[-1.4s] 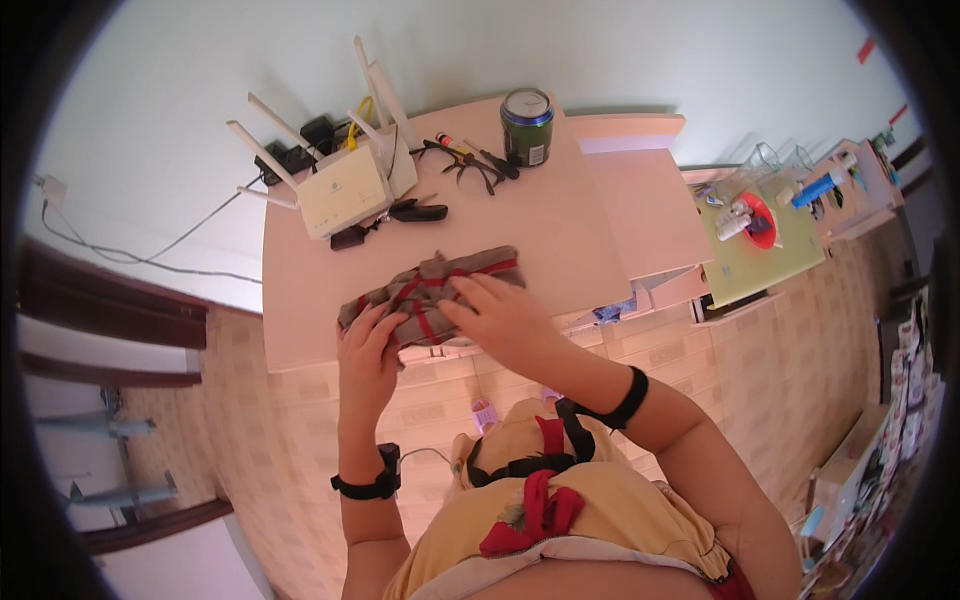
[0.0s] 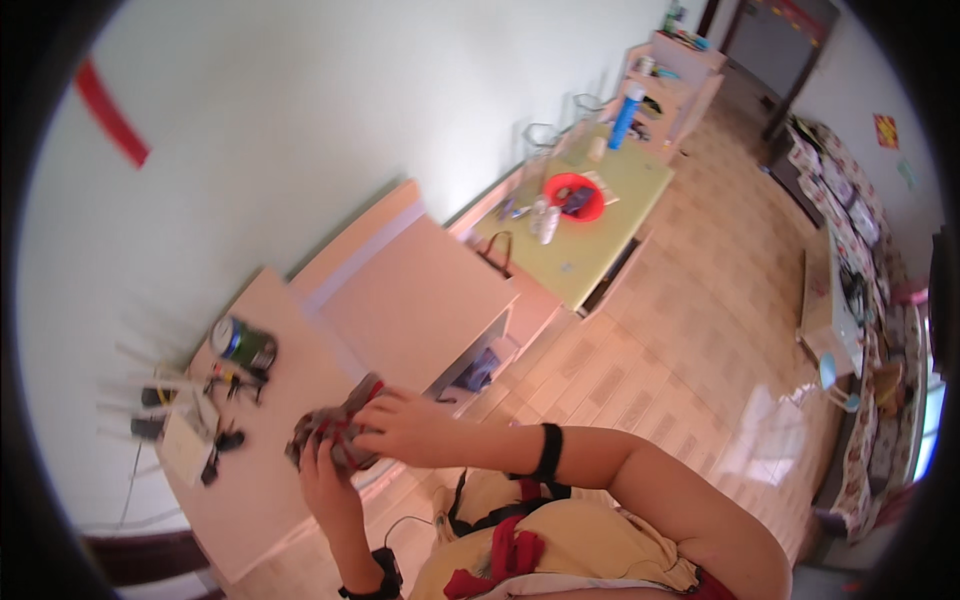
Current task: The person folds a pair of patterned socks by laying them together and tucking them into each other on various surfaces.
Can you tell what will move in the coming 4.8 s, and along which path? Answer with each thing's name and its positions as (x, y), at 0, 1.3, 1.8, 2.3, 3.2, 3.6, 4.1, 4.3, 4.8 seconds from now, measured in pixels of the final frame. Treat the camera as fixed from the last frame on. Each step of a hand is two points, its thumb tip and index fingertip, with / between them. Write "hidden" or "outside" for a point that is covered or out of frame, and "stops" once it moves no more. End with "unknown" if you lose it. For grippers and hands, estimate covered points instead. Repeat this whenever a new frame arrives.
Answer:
gray and red plaid cloth: (339, 430) (379, 396) (463, 313) (429, 275) (384, 351) (437, 340) (438, 283) (403, 287) (378, 345)
left hand: (336, 464)/(326, 439) (375, 446)/(372, 419) (464, 347)/(465, 327) (433, 305)/(424, 288) (423, 368)/(399, 363) (443, 371)/(427, 355) (444, 310)/(429, 293) (418, 317)/(400, 304) (416, 366)/(388, 358)
right hand: (382, 451)/(366, 441) (428, 401)/(401, 394) (499, 309)/(478, 310) (455, 266)/(427, 252) (388, 332)/(360, 341) (469, 324)/(437, 321) (466, 270)/(436, 255) (424, 272)/(393, 262) (373, 320)/(342, 325)

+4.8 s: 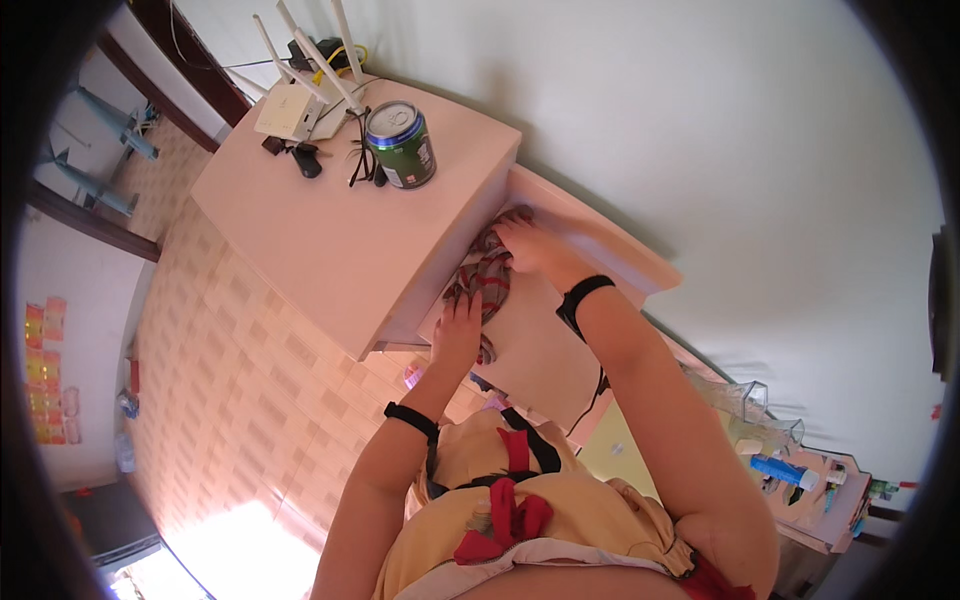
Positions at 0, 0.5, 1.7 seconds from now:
gray and red plaid cloth: (486, 274) (568, 289) (545, 301)
left hand: (474, 323)/(474, 291) (528, 303)/(551, 281) (520, 308)/(528, 290)
right hand: (513, 261)/(498, 227) (596, 310)/(613, 285) (570, 329)/(577, 304)

